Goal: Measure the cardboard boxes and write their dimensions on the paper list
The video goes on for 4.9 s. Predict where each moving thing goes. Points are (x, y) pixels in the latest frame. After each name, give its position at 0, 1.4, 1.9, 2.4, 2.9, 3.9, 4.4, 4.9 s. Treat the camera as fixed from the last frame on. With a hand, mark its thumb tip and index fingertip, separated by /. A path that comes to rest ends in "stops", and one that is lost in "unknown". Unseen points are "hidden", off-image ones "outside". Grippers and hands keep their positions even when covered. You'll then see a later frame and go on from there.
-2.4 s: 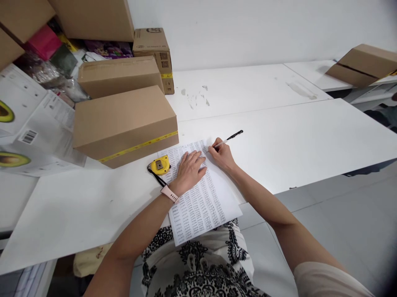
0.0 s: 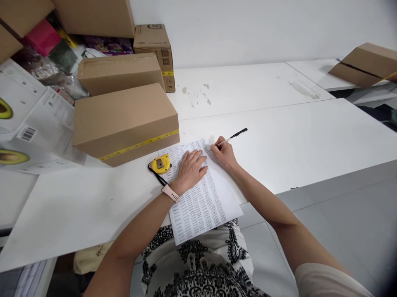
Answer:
black and clear pen: (230, 138) (221, 201) stops
yellow tape measure: (161, 164) (170, 186) (56, 186) (45, 146) (31, 232) (57, 183) (60, 189) (62, 195)
medium cardboard box with yellow tape: (127, 124) (127, 124) (127, 124) (124, 130) (153, 183) (147, 187) stops
left hand: (206, 166)/(207, 158) (182, 200)/(176, 175) (73, 187)/(62, 170) (34, 137)/(44, 138) (13, 241)/(42, 218) (48, 182)/(63, 177) (52, 189)/(71, 183) (51, 185)/(72, 188)
right hand: (212, 147)/(217, 149) (184, 185)/(182, 178) (194, 119)/(196, 120) (172, 99)/(173, 100) (214, 142)/(218, 150) (206, 140)/(208, 147) (201, 142)/(204, 144) (200, 143)/(204, 145)

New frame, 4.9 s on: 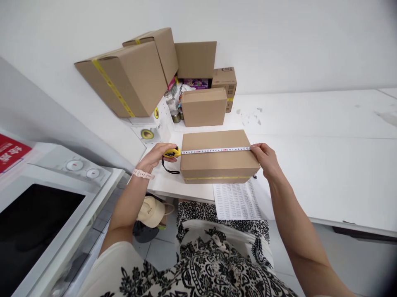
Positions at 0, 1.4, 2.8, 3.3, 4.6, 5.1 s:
yellow tape measure: (173, 153) (174, 160) (230, 193) (230, 192) (173, 181) (185, 197)
medium cardboard box with yellow tape: (218, 156) (218, 156) (218, 156) (218, 156) (218, 156) (223, 163)
left hand: (178, 146)/(178, 151) (183, 163)/(183, 158) (234, 178)/(232, 176) (235, 178)/(232, 176) (168, 179)/(170, 169) (188, 189)/(189, 176)
right hand: (249, 147)/(251, 149) (266, 131)/(265, 136) (220, 132)/(222, 134) (221, 131)/(222, 135) (252, 177)/(251, 165) (265, 160)/(264, 151)

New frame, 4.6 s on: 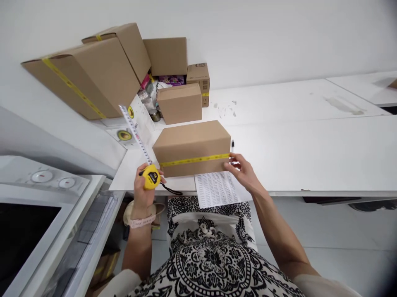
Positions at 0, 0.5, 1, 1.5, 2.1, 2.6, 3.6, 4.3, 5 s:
yellow tape measure: (151, 177) (156, 187) (207, 191) (215, 192) (214, 192) (212, 192) (142, 194) (148, 177) (176, 132)
medium cardboard box with yellow tape: (193, 148) (196, 154) (194, 155) (194, 155) (194, 155) (194, 155) (194, 155) (184, 140) (195, 118)
left hand: (144, 175)/(148, 166) (157, 179)/(160, 168) (208, 177)/(207, 179) (216, 176)/(217, 173) (216, 176)/(214, 168) (216, 176)/(214, 168) (142, 192)/(137, 182) (147, 177)/(143, 165) (180, 132)/(174, 127)
right hand: (225, 164)/(224, 153) (232, 146)/(231, 138) (206, 123)/(201, 125) (204, 128)/(206, 132) (204, 128)/(207, 131) (204, 129)/(207, 132) (244, 154)/(238, 155) (219, 160)/(221, 139) (216, 127)/(221, 117)

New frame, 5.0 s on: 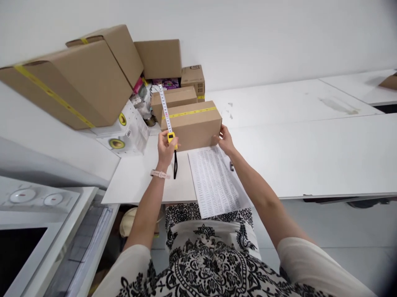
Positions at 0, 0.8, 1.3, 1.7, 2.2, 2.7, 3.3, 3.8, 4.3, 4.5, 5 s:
black and clear pen: (231, 165) (231, 165) (232, 157) (249, 145) (242, 143) (241, 146) stops
yellow tape measure: (172, 140) (202, 155) (202, 151) stops
left hand: (177, 140)/(170, 135) (204, 163)/(200, 145) (203, 156)/(204, 147) (223, 167)/(226, 160) stops
right hand: (214, 134)/(219, 123) (207, 150)/(208, 152) (227, 150)/(231, 148) (241, 143)/(238, 141) (231, 147)/(228, 150) (227, 151)/(232, 153) stops

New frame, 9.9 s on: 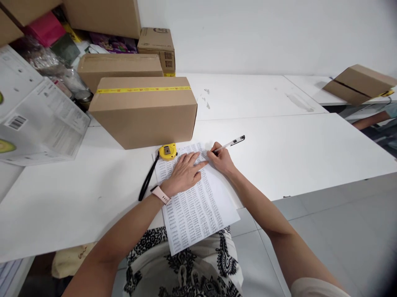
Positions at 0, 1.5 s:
black and clear pen: (228, 145) (209, 163)
left hand: (198, 171)/(207, 163) (176, 157)/(169, 145)
right hand: (207, 153)/(213, 155) (219, 147)/(212, 137)

